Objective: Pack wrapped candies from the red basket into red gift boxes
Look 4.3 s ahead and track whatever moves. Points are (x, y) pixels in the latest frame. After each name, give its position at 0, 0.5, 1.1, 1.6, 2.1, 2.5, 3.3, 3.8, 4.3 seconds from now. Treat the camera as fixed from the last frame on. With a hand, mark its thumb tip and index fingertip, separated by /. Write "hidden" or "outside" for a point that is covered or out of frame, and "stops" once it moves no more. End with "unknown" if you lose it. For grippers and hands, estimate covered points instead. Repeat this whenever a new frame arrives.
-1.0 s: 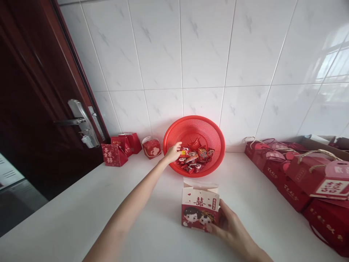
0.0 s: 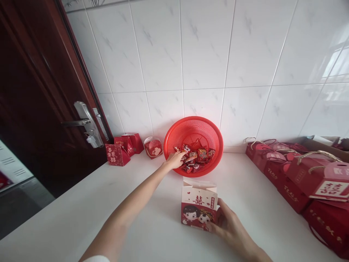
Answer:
round red plastic basket: (194, 146) (194, 146) (194, 146) (194, 146) (194, 146) (194, 146) (188, 153) (195, 143) (194, 143)
left hand: (180, 163)/(187, 153) (186, 155)/(188, 157) (181, 162)/(184, 164) (182, 164)/(185, 163) (183, 162)/(187, 155) (185, 158)/(187, 149) (186, 159)/(186, 151) (186, 161)/(187, 154) (186, 161)/(186, 155)
right hand: (206, 222)/(204, 202) (206, 222)/(205, 204) (210, 225)/(209, 205) (209, 225)/(210, 207) (209, 225)/(208, 206) (221, 211)/(212, 197) (208, 169)/(209, 166) (206, 161)/(206, 160) (209, 160)/(210, 161)

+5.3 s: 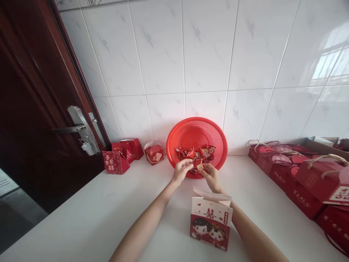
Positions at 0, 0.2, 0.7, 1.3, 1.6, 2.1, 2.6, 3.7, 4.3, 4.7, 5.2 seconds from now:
red candy packet with gold emblem: (198, 166) (209, 175) (209, 178) (209, 177) (209, 177) (210, 177) (211, 175) hidden hidden hidden hidden
dark red candy packet with cartoon face: hidden hidden hidden hidden (191, 158) (201, 170) (203, 174) (205, 178) stops
left hand: (194, 165)/(193, 161) (188, 164)/(189, 162) (193, 173)/(195, 167) (192, 162)/(194, 157) (194, 156)/(193, 158) (200, 171)/(199, 167) (204, 177)/(202, 169) (198, 168)/(199, 165) (180, 152)/(180, 143) (181, 154)/(182, 155) (181, 154)/(181, 149)
right hand: (197, 168)/(200, 168) (205, 171)/(210, 174) (206, 175)/(208, 176) stops

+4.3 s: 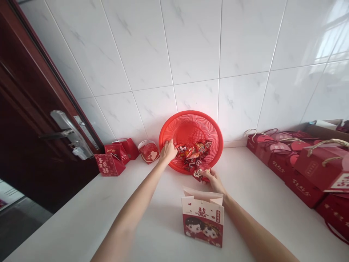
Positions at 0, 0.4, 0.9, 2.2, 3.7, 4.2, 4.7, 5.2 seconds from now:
dark red candy packet with cartoon face: (199, 175) (199, 174) (199, 174) (205, 174) (204, 177) (207, 174) (209, 157) (214, 158)
red candy packet with characters and flowers: (181, 149) (180, 150) (181, 150) (199, 168) (194, 173) (192, 168) (186, 163) (187, 164)
left hand: (174, 149)/(174, 140) (175, 151)/(177, 151) (175, 151)/(176, 146) (197, 168)/(196, 161) (196, 169)/(195, 170) (194, 162)/(195, 165) (196, 165)/(196, 160) (192, 165)/(194, 162)
right hand: (200, 170)/(203, 172) (200, 170)/(202, 171) (199, 170)/(201, 172) (203, 169)/(204, 171) (196, 177)/(201, 173) (199, 167)/(204, 170) (197, 167)/(201, 159) (202, 163)/(205, 164)

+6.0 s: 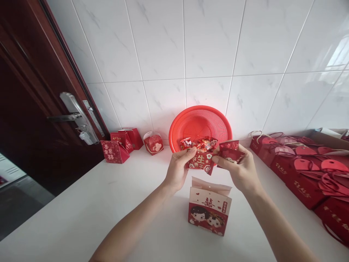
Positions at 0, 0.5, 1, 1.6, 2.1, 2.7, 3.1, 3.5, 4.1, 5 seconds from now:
red and cream gift box with cartoon couple: (209, 207) (209, 207) (209, 207) (209, 207) (209, 207) (209, 207) (209, 207) (209, 207) (209, 207) (217, 203)
red candy packet with gold emblem: hidden hidden hidden hidden (217, 151) (211, 162) (213, 160) (213, 153) (221, 166) (217, 174)
dark red candy packet with cartoon face: (230, 151) (223, 158) (226, 159) (227, 155) (229, 162) (240, 154) (236, 155) (236, 156) (251, 158) (240, 169)
red candy packet with characters and flowers: (201, 161) (197, 155) (200, 157) (202, 158) (192, 170) (196, 175) (197, 177) (195, 180) (186, 185) (194, 187)
left hand: (199, 148)/(201, 156) (191, 143)/(189, 160) (195, 146)/(189, 164) (201, 147)/(200, 162) (199, 153)/(199, 150) (203, 154)/(201, 163) (210, 160)/(208, 162) (207, 157)/(200, 171) (206, 172)/(205, 174) (211, 177)/(199, 183)
right hand: (212, 156)/(217, 152) (206, 159)/(211, 156) (208, 167)/(214, 157) (210, 166)/(215, 157) (212, 161)/(205, 148) (220, 150)/(213, 149) (214, 153)/(218, 158) (217, 148)/(220, 155) (226, 161)/(223, 159) (223, 172)/(230, 176)

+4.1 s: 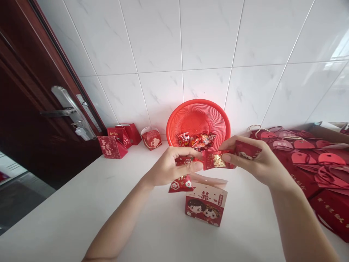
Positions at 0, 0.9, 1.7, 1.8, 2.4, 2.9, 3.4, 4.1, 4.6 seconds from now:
red and cream gift box with cartoon couple: (206, 202) (213, 196) (214, 197) (215, 197) (215, 196) (215, 196) (214, 197) (211, 194) (211, 194)
red candy packet with gold emblem: (217, 160) (212, 168) (212, 179) (213, 184) hidden hidden hidden hidden hidden
dark red candy packet with cartoon face: (247, 151) (236, 163) (231, 169) (228, 174) (221, 152) (218, 166) hidden hidden hidden
red candy packet with characters and flowers: (182, 180) (190, 182) (187, 188) (187, 188) (187, 188) (187, 188) (186, 188) (197, 166) (210, 157)
left hand: (202, 166)/(201, 168) (207, 171)/(195, 177) (209, 191)/(209, 172) (208, 191)/(208, 171) (210, 192)/(208, 171) (209, 192)/(209, 172) (210, 192)/(210, 171) (201, 147)/(204, 148) (199, 146)/(204, 149)
right hand: (221, 155)/(219, 153) (219, 166)/(225, 170) (222, 175)/(229, 178) (222, 178)/(229, 181) (220, 159)/(221, 157) (218, 167)/(211, 169) (217, 170)/(212, 173) (192, 172)/(196, 171) (209, 161)/(210, 159)

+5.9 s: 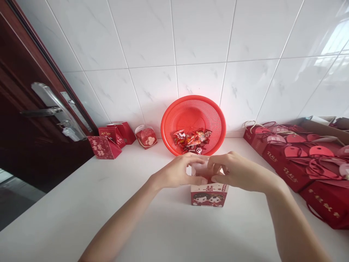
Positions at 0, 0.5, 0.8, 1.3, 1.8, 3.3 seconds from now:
red and cream gift box with cartoon couple: (209, 189) (208, 187) (209, 186) (207, 182) stops
left hand: (207, 186)/(211, 162) (207, 171)/(210, 170) (207, 183)/(213, 164) (204, 165)/(205, 149) (203, 162)/(204, 153) (200, 159)/(200, 164)
right hand: (215, 175)/(207, 174) (221, 158)/(221, 159) (221, 177)/(215, 153) (220, 165)/(212, 167) (219, 163)/(211, 165) (210, 163)/(216, 169)

